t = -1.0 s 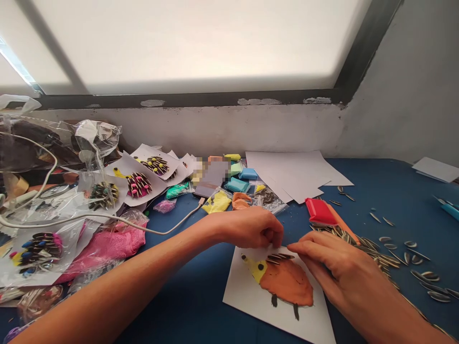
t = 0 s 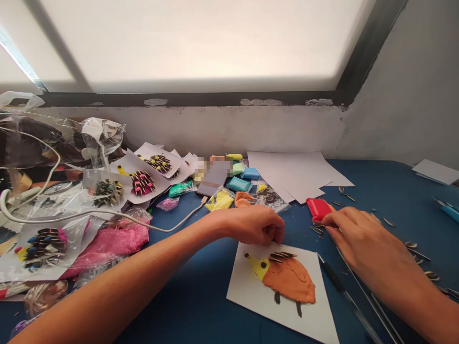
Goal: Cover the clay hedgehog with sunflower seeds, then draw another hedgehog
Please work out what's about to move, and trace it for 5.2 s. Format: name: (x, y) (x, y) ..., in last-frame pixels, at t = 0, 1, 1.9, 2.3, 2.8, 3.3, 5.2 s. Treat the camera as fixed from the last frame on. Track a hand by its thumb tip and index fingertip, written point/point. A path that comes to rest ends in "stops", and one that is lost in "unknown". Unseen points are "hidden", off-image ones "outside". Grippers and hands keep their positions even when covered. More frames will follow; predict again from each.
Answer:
striped sunflower seed: (320, 226) (283, 259) (280, 257) (284, 258) (284, 258) (284, 258) hidden
right hand: (327, 223)/(325, 232) (298, 264)/(285, 268) (297, 262)/(284, 266) (333, 251)/(347, 267) (337, 283)/(368, 307) (345, 281)/(372, 305) (316, 259)/(309, 264)

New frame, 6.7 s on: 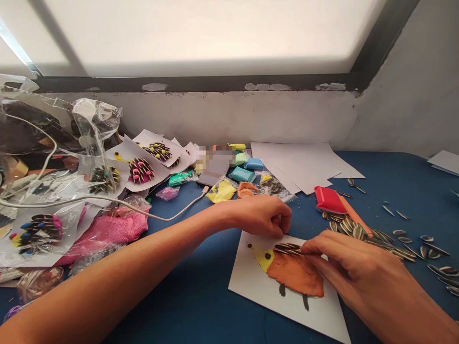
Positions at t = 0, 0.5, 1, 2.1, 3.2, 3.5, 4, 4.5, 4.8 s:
striped sunflower seed: hidden hidden hidden hidden (305, 250) (292, 257) (288, 251) (282, 249) (280, 248)
left hand: (276, 234)/(280, 237) (276, 234)/(279, 237) (277, 236)/(281, 237) (279, 232)/(278, 237) (280, 230)/(279, 235) (273, 232)/(281, 232) (262, 228)/(281, 237) (269, 240)/(279, 238) (270, 243)/(278, 238)
right hand: (312, 249)/(304, 260) (311, 248)/(303, 263) (358, 227)/(344, 230) (328, 218)/(328, 229) (313, 246)/(306, 257) (302, 255)/(289, 262) (299, 256)/(290, 260) (284, 256)/(284, 260) (281, 256)/(281, 256)

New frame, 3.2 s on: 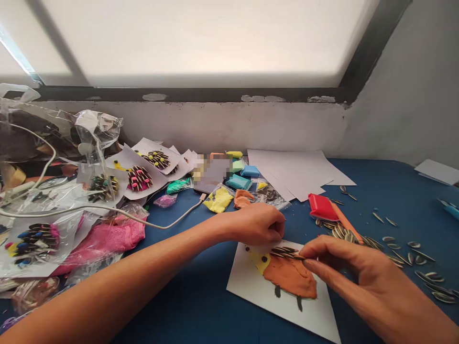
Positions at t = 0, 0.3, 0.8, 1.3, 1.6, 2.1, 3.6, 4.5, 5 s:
striped sunflower seed: (298, 257) (285, 263) (281, 257) (276, 256) (274, 255) hidden (278, 258) stops
left hand: (274, 237)/(273, 242) (267, 239)/(275, 239) (257, 235)/(275, 244) (264, 247)/(273, 245) (264, 250)/(272, 244) (269, 260)/(271, 245) (270, 260)/(271, 244) (264, 239)/(272, 245) (274, 238)/(274, 241)
right hand: (303, 253)/(297, 264) (293, 262)/(281, 269) (290, 263)/(282, 267) (277, 263)/(277, 267) (274, 263)/(274, 263) (271, 263)/(277, 268) (303, 256)/(297, 265) (339, 229)/(336, 237) (334, 225)/(328, 232)

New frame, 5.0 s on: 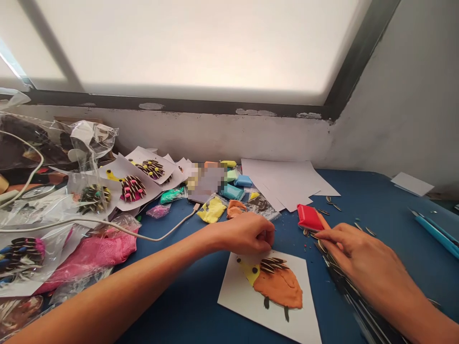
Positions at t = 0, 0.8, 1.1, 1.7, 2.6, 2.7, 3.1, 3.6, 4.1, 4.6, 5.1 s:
striped sunflower seed: hidden hidden hidden (305, 240) (293, 262) (293, 261) (287, 260) (284, 262) (291, 265) stops
left hand: (263, 249)/(264, 251) (265, 252)/(264, 251) (266, 252)/(265, 251) (265, 251)/(268, 254) (269, 249)/(282, 261) (269, 249)/(282, 261) (268, 249)/(282, 261) (264, 247)/(280, 261) (267, 248)/(284, 255) (270, 242)/(283, 243) (264, 247)/(268, 251)
right hand: (318, 236)/(313, 241) (308, 224)/(305, 234) (312, 228)/(307, 234) (310, 239)/(307, 246) (302, 264)/(293, 270) (304, 263)/(293, 270) (297, 262)/(288, 268) (294, 264)/(293, 282) (296, 263)/(293, 274) (326, 239)/(325, 247) (321, 239)/(326, 249)

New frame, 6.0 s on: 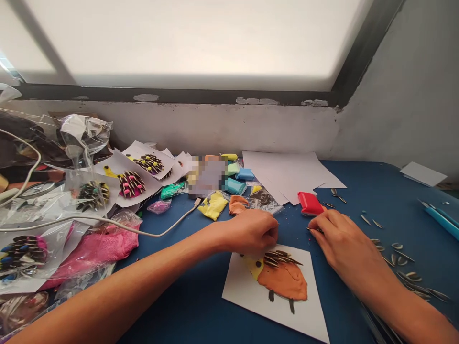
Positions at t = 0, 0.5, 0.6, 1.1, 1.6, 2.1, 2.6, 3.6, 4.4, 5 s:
striped sunflower seed: (309, 228) (311, 251) (301, 257) (288, 264) (285, 263) (283, 261) (285, 262) (288, 264) hidden hidden
striped sunflower seed: hidden hidden hidden hidden hidden hidden hidden hidden (305, 261) (295, 263)
right hand: (313, 226)/(311, 235) (313, 252)/(309, 258) (307, 259)/(303, 265) (296, 268)/(290, 272) (292, 265)/(286, 269) (290, 264)/(285, 272) (290, 261)/(286, 273) (317, 224)/(319, 235) (307, 258)/(302, 265) (302, 268)/(296, 270)

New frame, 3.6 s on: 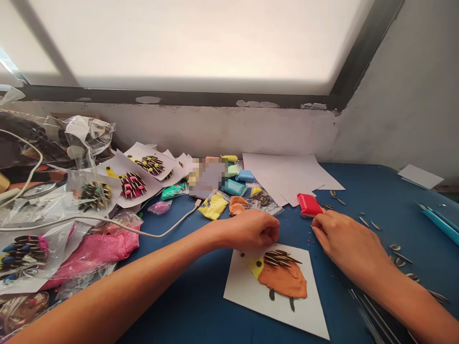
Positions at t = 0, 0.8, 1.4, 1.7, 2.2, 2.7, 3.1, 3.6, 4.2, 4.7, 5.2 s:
striped sunflower seed: hidden (304, 261) (295, 264) (293, 262) (289, 261) (294, 263) hidden hidden hidden hidden hidden
striped sunflower seed: hidden hidden hidden hidden hidden hidden hidden (318, 223) (316, 267) (309, 267) (302, 263)
right hand: (317, 224)/(318, 235) (307, 258)/(302, 265) (301, 268)/(296, 270) (299, 268)/(294, 271) (298, 267)/(296, 277) (309, 256)/(305, 262) (332, 233)/(328, 238) (323, 222)/(324, 234) (317, 264)/(320, 277) (312, 266)/(318, 280) (311, 261)/(311, 274)

